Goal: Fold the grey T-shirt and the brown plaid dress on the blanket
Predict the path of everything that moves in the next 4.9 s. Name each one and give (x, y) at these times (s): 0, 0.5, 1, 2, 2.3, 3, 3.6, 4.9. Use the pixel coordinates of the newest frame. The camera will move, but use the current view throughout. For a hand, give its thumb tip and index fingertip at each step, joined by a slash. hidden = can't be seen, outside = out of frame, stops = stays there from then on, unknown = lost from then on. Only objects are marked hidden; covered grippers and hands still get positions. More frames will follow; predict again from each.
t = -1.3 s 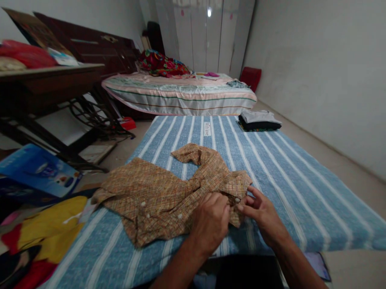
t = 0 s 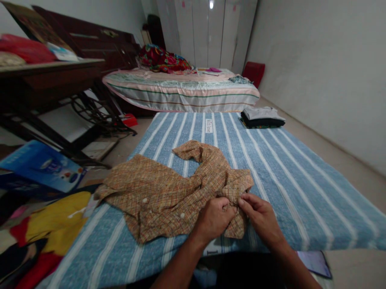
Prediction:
left hand: (234, 209)/(228, 217) (237, 215)/(238, 222) (214, 222)/(217, 212) (210, 222)/(212, 227) (208, 222)/(212, 226) (208, 222)/(213, 225) (211, 221)/(217, 223) (213, 221)/(220, 219)
right hand: (238, 201)/(237, 205) (243, 194)/(242, 196) (243, 200)/(245, 190) (223, 219)/(223, 228) (232, 215)/(233, 216) (224, 211)/(219, 209) (219, 212)/(216, 215) (221, 215)/(219, 221)

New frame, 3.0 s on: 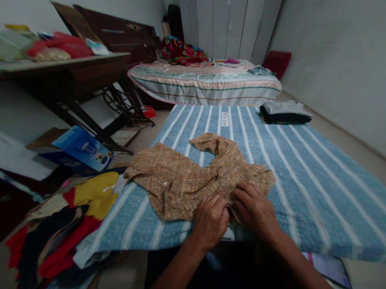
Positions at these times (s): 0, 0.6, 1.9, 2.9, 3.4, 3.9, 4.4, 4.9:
left hand: (222, 208)/(227, 212) (225, 208)/(230, 210) (227, 208)/(234, 207) (230, 213)/(233, 209) (230, 212)/(231, 206) (232, 210)/(229, 204) (230, 210)/(230, 202) (229, 206)/(230, 203)
right hand: (238, 201)/(233, 198) (232, 201)/(229, 204) (235, 203)/(233, 209) (235, 208)/(232, 215) (233, 204)/(234, 213) (233, 203)/(234, 212) (234, 201)/(235, 211) (233, 201)/(238, 212)

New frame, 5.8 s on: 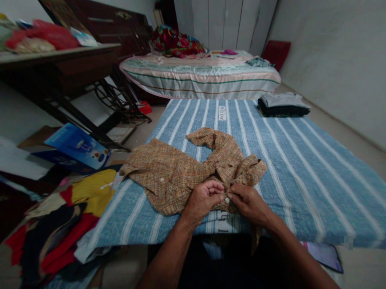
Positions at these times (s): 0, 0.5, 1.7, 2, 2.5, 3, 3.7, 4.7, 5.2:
brown plaid dress: (196, 174) (196, 174) (197, 174) (188, 174) (197, 176) (194, 172) (209, 151) (206, 180) (200, 176)
left hand: (226, 199)/(224, 191) (227, 199)/(223, 188) (223, 202)/(225, 207) (212, 168)/(212, 172) (222, 146)/(218, 149) (243, 192)/(243, 196) (215, 130)/(213, 136) (230, 226)/(228, 215) (231, 206)/(232, 185)
right hand: (229, 195)/(234, 204) (229, 197)/(227, 198) (252, 190)/(249, 191) (255, 189)/(251, 194) (252, 186)/(248, 186) (251, 171)/(248, 180) (247, 85)/(242, 92) (300, 175)/(291, 169) (243, 187)/(245, 196)

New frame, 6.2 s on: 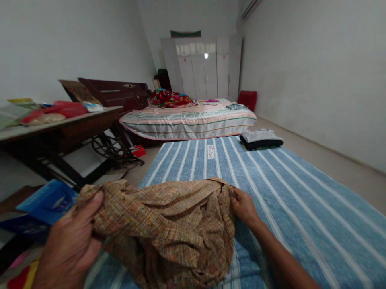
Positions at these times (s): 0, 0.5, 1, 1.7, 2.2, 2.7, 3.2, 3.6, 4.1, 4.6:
brown plaid dress: (172, 229) (166, 200) (181, 218) (195, 214) (205, 231) (201, 196) (194, 170) (192, 172) (197, 173) (201, 177)
right hand: (232, 198)/(229, 192) (260, 168)/(257, 162) (232, 202)/(233, 197) unknown

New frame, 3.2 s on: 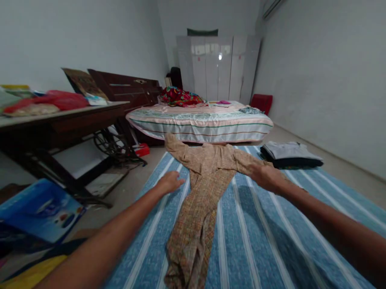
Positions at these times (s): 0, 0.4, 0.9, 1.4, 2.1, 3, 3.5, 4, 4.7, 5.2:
brown plaid dress: (205, 191) (204, 197) (215, 207) (217, 208) (224, 248) (222, 240) (218, 238) (228, 238) (232, 231) (225, 217)
left hand: (183, 180)/(179, 181) (186, 231)/(181, 233) outside (188, 249)/(184, 247) outside outside/(118, 287) outside (115, 281)/(109, 275) (151, 244)/(143, 240) (160, 247)/(143, 234)
right hand: (251, 173)/(248, 167) (229, 208)/(225, 200) (252, 247)/(240, 236) (234, 283)/(231, 267) outside outside outside outside outside (257, 276)/(250, 283)

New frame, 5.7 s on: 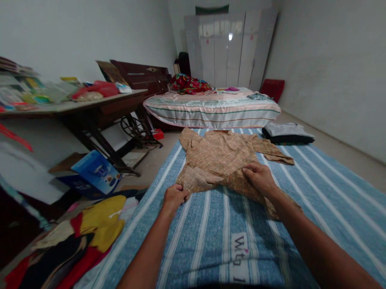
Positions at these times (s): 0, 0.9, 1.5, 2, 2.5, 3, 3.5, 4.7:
brown plaid dress: (224, 161) (227, 172) (228, 173) (225, 175) (222, 176) (218, 178) (222, 184) (223, 183)
left hand: (189, 191)/(184, 191) (240, 242)/(236, 235) (189, 188)/(185, 190) (172, 189)/(174, 191) (154, 226)/(153, 220) (158, 221)/(158, 215) (145, 229)/(149, 222) (149, 233)/(147, 230)
right hand: (244, 170)/(241, 172) (231, 229)/(236, 239) (231, 246)/(232, 250) (234, 251)/(230, 250) (240, 230)/(242, 234) (296, 218)/(291, 219) (336, 227)/(325, 217) (341, 247)/(325, 238)

